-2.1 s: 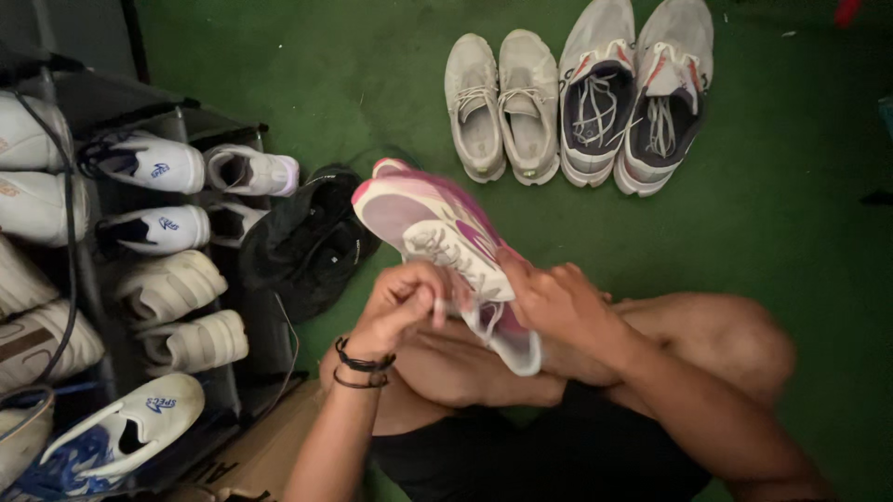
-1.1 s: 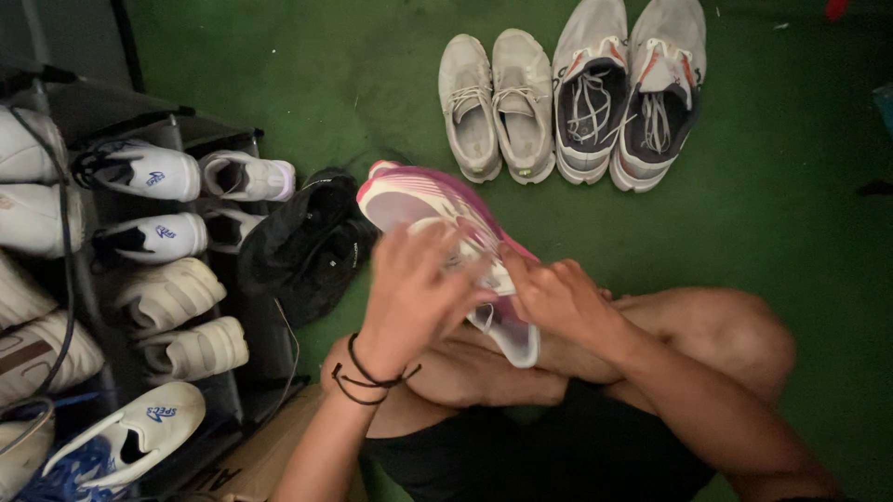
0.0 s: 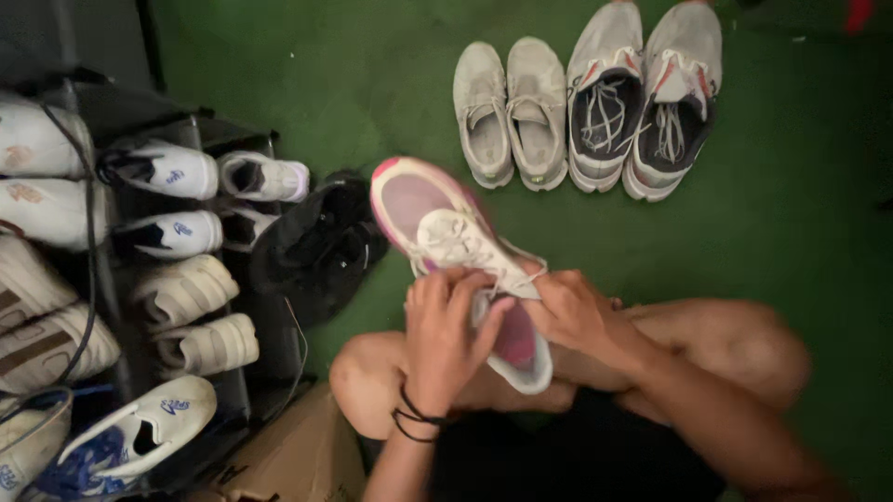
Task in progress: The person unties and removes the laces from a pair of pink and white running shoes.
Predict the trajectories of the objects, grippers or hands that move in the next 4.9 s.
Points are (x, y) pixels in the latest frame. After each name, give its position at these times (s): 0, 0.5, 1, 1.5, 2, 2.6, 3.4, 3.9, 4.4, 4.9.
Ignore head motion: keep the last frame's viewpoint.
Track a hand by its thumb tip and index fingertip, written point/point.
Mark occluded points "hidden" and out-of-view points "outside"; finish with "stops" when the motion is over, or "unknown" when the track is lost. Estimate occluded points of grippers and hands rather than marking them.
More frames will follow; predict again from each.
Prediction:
pink and white running shoe: (458, 262) (461, 268) (464, 278) (465, 270) (471, 258) (473, 240) (459, 249) (457, 254) (451, 259) (454, 276)
left hand: (511, 311)/(493, 285) (477, 325)/(472, 322) (464, 321)/(464, 317) (430, 356)/(431, 368) (332, 410)/(345, 417) (451, 327)/(461, 323) (459, 280)/(460, 291) (462, 289)/(463, 290) (451, 302)/(450, 299) (436, 320)/(438, 324)
right hand: (523, 295)/(511, 273) (537, 294)/(519, 270) (524, 308)/(517, 283) (533, 291)/(554, 301) (543, 273)/(530, 270) (544, 284)/(539, 248) (520, 294)/(514, 263) (516, 293)/(508, 263) (524, 289)/(514, 255) (528, 290)/(516, 265)

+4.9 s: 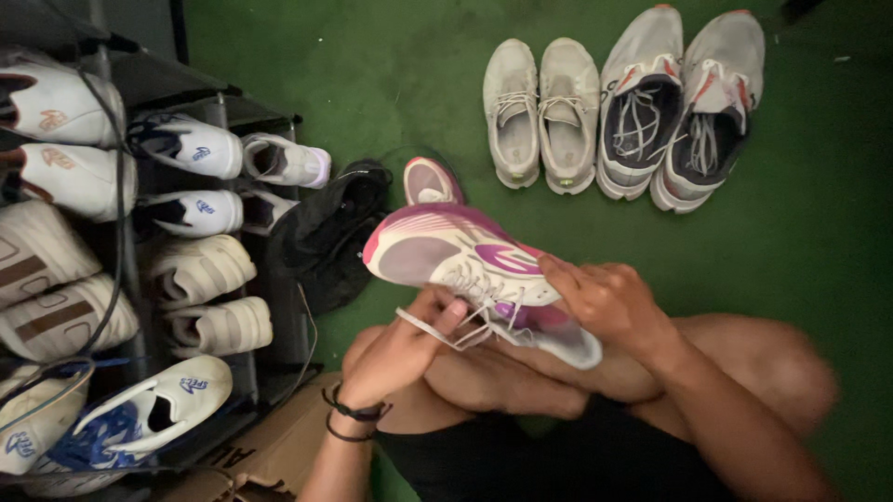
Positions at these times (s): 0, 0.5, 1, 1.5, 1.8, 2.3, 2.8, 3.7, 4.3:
pink and white running shoe: (477, 276) (475, 276) (472, 282) (481, 276) (483, 275) (491, 260) (505, 215) (519, 218) (503, 243)
left hand: (458, 320)/(458, 324) (428, 323)/(419, 360) (426, 347)/(410, 377) (407, 404)/(399, 413) (365, 375)/(360, 396) (449, 342)/(418, 325) (478, 267)/(491, 259) (501, 268)/(506, 261) (508, 296)/(510, 288)
right hand: (552, 296)/(542, 270) (541, 311)/(540, 271) (553, 295)/(541, 277) (549, 300)/(549, 271) (559, 294)/(554, 270) (552, 299)/(559, 271) (542, 275)/(547, 251) (542, 267)/(560, 215) (579, 287)/(550, 244)

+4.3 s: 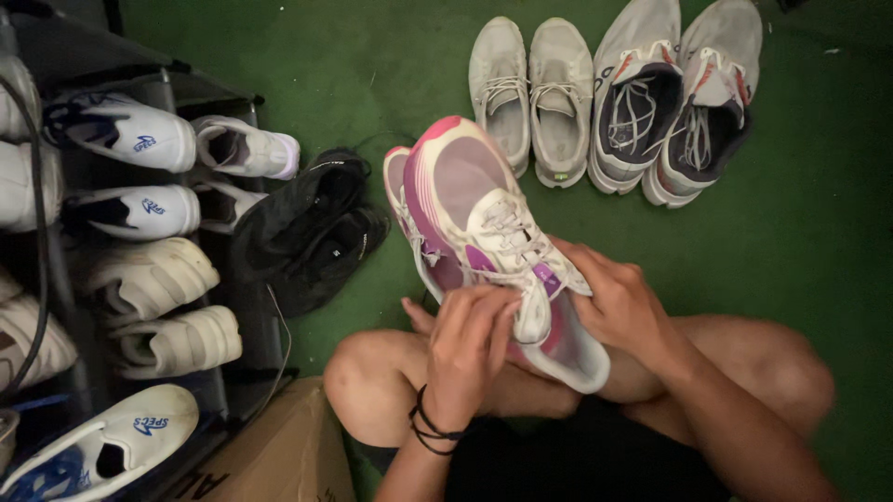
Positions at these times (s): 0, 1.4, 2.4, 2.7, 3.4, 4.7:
pink and white running shoe: (502, 248) (514, 243) (552, 272) (533, 269) (501, 290) (501, 293)
left hand: (513, 311)/(515, 302) (512, 320)/(518, 303) (527, 349)/(528, 333) (508, 354)/(509, 338) (494, 343)/(501, 335) (444, 344)/(452, 375)
right hand: (580, 293)/(550, 247) (593, 321)/(582, 256) (593, 350)/(589, 333) (564, 355)/(581, 263) (588, 327)/(552, 293) (577, 326)/(554, 294)

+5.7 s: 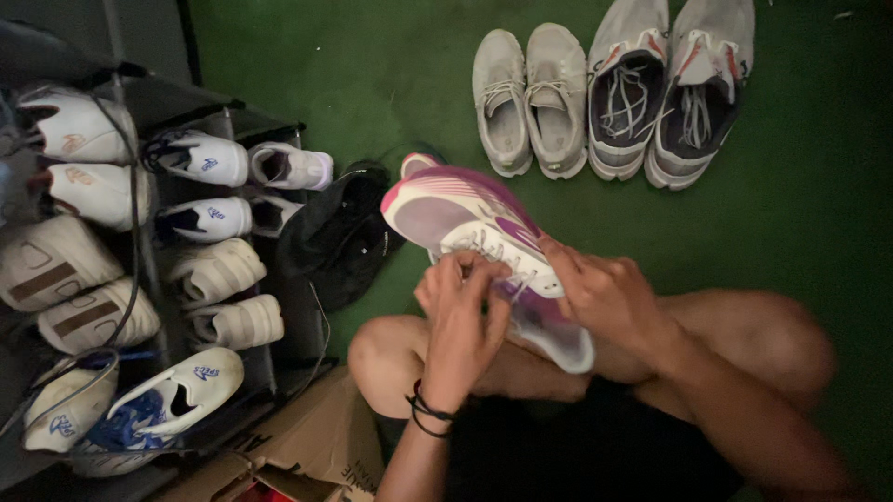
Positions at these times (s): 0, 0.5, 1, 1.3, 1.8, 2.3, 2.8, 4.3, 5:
pink and white running shoe: (486, 254) (486, 244) (463, 234) (516, 247) (495, 270) (394, 253) (465, 232) (500, 229) (500, 232)
left hand: (498, 307)/(509, 286) (518, 299)/(480, 293) (458, 295)/(454, 298) (482, 316)/(476, 319) (421, 320)/(426, 318) (360, 322)/(364, 316) (462, 307)/(465, 312) (509, 271)/(497, 261) (375, 292)/(393, 321)
right hand: (563, 283)/(540, 253) (555, 288)/(538, 251) (519, 310)/(506, 262) (527, 306)/(510, 292) (652, 354)/(612, 338) (686, 190)/(680, 201) (513, 310)/(524, 274) (566, 256)/(555, 234) (565, 250)/(550, 234)

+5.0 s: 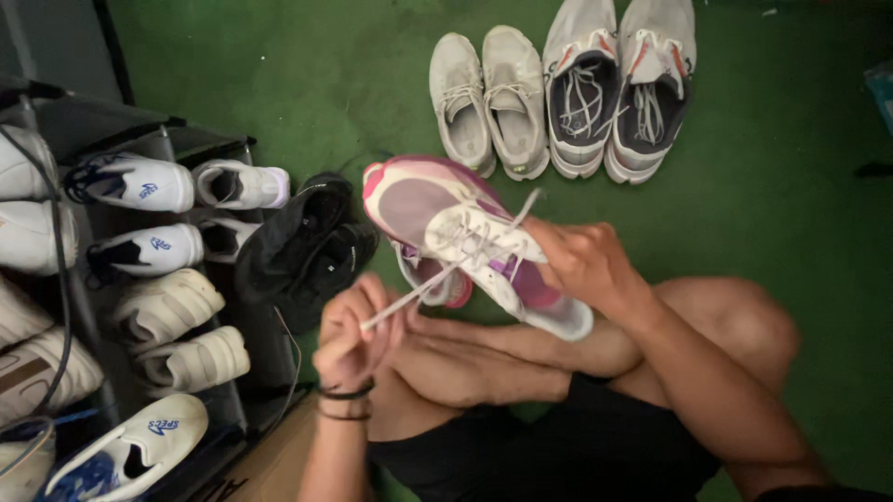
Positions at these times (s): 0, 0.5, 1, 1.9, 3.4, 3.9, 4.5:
pink and white running shoe: (474, 240) (468, 244) (466, 238) (457, 236) (462, 214) (459, 211) (479, 218)
left hand: (351, 316)/(372, 344) (302, 365)/(332, 378) (484, 257)/(481, 248) (468, 246)/(471, 247) (462, 248)/(466, 244) (463, 245)/(465, 246) (480, 249)/(480, 252)
right hand: (541, 253)/(525, 239) (538, 259)/(514, 236) (525, 267)/(515, 245) (519, 276)/(507, 246) (496, 257)/(494, 245) (499, 255)/(500, 244) (504, 270)/(514, 263)

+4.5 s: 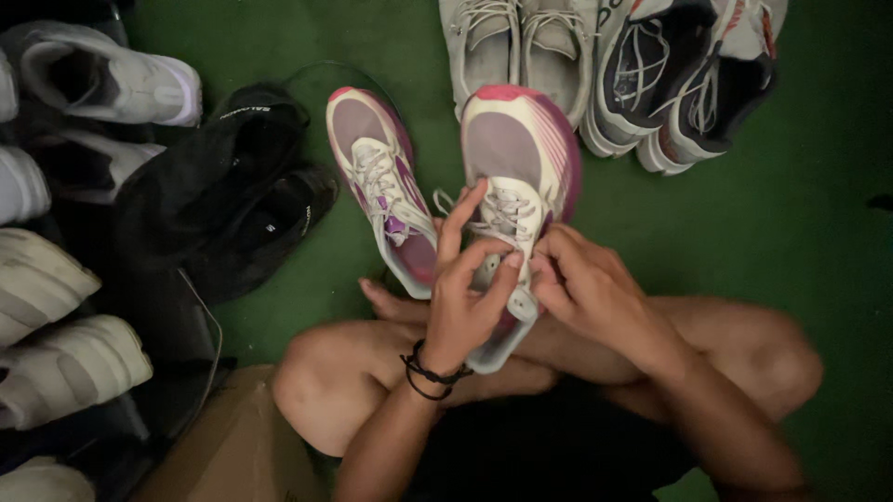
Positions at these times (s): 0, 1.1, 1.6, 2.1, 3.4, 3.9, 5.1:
pink and white running shoe: (513, 212) (488, 188) (485, 205) (475, 220) (499, 225) (513, 220) (534, 242)
left hand: (519, 261)/(516, 263) (500, 241)/(493, 238) (489, 230)/(488, 198) (492, 216)/(486, 219) (471, 291)/(470, 288) (549, 318)/(501, 269) (451, 268)/(505, 232)
right hand: (532, 282)/(546, 275) (516, 280)/(524, 241) (531, 270)/(538, 233) (521, 275)/(530, 249) (584, 278)/(575, 262) (547, 295)/(553, 264) (575, 296)/(571, 295)

